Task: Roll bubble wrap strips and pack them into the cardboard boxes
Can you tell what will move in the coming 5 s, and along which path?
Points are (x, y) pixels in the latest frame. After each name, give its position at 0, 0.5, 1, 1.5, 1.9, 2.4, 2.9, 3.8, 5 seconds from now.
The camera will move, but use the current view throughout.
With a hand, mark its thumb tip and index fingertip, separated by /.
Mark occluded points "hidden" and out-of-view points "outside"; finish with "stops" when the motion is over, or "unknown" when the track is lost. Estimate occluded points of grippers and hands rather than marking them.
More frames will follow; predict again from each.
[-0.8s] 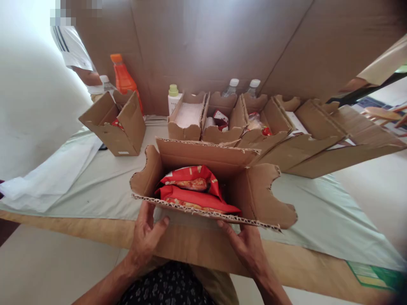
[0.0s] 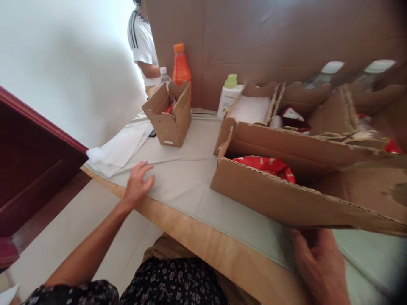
bubble wrap strip: hidden (105, 155) (163, 198) (240, 243) (242, 244) (240, 245) (239, 253) (233, 271) (223, 267)
left hand: (152, 177)/(154, 168) (124, 155)/(121, 158) (175, 199)/(171, 202) (202, 241)/(211, 236) (215, 241)/(224, 240) (204, 218)/(202, 208) (202, 220)/(200, 202) (205, 242)/(218, 241) (186, 262)/(212, 263)

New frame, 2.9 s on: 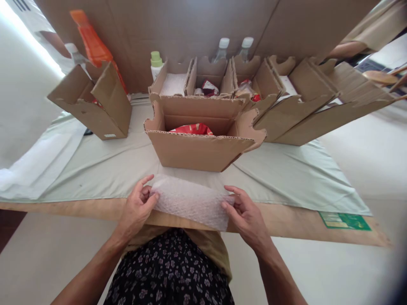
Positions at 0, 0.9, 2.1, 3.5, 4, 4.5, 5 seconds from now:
bubble wrap strip: (191, 202) (192, 217) (183, 218) (177, 202) (177, 197) (172, 199) (179, 226)
left hand: (157, 191)/(155, 178) (163, 207)/(173, 200) (152, 231)/(171, 219) (166, 218)/(171, 210) (166, 204)/(171, 197) (169, 223)/(172, 207) (177, 230)/(181, 229)
right hand: (224, 201)/(223, 189) (207, 242)/(201, 238) (201, 246)/(193, 242) (189, 218)/(184, 213) (187, 218)/(179, 211) (184, 209)/(179, 202) (179, 231)/(179, 202)

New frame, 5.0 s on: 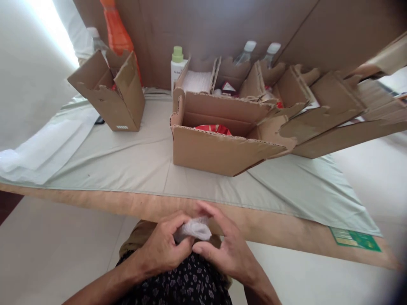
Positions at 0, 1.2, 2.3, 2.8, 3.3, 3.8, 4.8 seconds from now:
cardboard box with red snack bags: (224, 136) (224, 136) (224, 136) (238, 113) (170, 155) (162, 142) (154, 98)
bubble wrap strip: (194, 230) (282, 113) (243, 137) (243, 137) (243, 137) (243, 137) hidden
left hand: (190, 234)/(194, 233) (177, 208)/(186, 203) (172, 176)/(164, 152) (183, 159)/(172, 134) (142, 165)/(136, 150) (136, 165)/(137, 149) (147, 130)/(147, 126)
right hand: (194, 235)/(197, 205) (276, 109)/(290, 113) (297, 156)/(293, 154) (259, 162)/(260, 167) (196, 205)/(201, 183) (192, 177)/(191, 168) (169, 157)/(169, 140)

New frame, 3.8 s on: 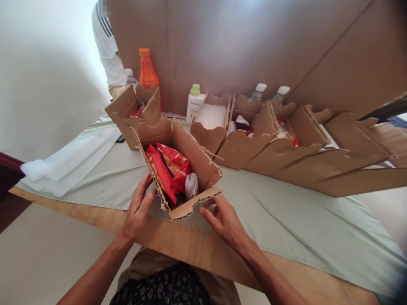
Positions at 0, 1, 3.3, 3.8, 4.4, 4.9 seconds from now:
cardboard box with red snack bags: (177, 169) (172, 127) (174, 124) stops
cardboard box with white label and snacks: (132, 110) (132, 110) (175, 176) (255, 169) (248, 169) (248, 169)
bubble wrap strip: hidden hidden hidden hidden (52, 164) (128, 180)
left hand: (150, 191)/(151, 173) (162, 153)/(161, 149) (119, 177)/(138, 167) (178, 188)/(181, 173) (79, 150)/(76, 147) (131, 213)/(141, 209)
right hand: (203, 208)/(202, 197) (180, 182)/(181, 164) (212, 208)/(208, 188) (251, 207)/(256, 195) (249, 206)/(256, 197) (259, 239)/(264, 221)

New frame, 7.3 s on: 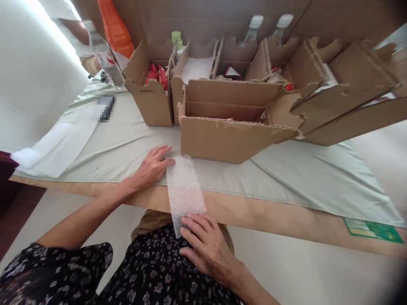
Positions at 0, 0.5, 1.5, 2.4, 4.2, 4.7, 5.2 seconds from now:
bubble wrap strip: (185, 193) (184, 192) (177, 185) (179, 189) (317, 88) (247, 124) (244, 118)
left hand: (161, 162)/(172, 162) (177, 230)/(187, 220) (168, 211)/(173, 206) (167, 199)/(171, 195) (174, 197)/(181, 193) unknown
right hand: (186, 244)/(184, 233) (202, 216)/(191, 212) (189, 208)/(179, 207) (189, 200)/(183, 194) (323, 77)/(325, 78) (251, 121)/(254, 127) (278, 101)/(266, 105)

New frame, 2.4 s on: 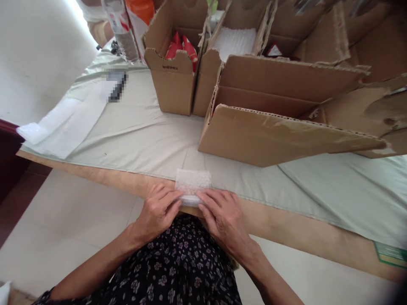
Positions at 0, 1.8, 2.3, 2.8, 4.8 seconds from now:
cardboard box with white label and snacks: (286, 114) (286, 114) (286, 114) (286, 114) (126, 107)
bubble wrap strip: (192, 188) outside (286, 124) (290, 117) (290, 117)
left hand: (179, 198)/(185, 195) (186, 197)/(195, 194) unknown
right hand: (205, 203)/(198, 196) outside (293, 121)/(296, 129) (355, 97)/(328, 102) (135, 180)/(132, 143)

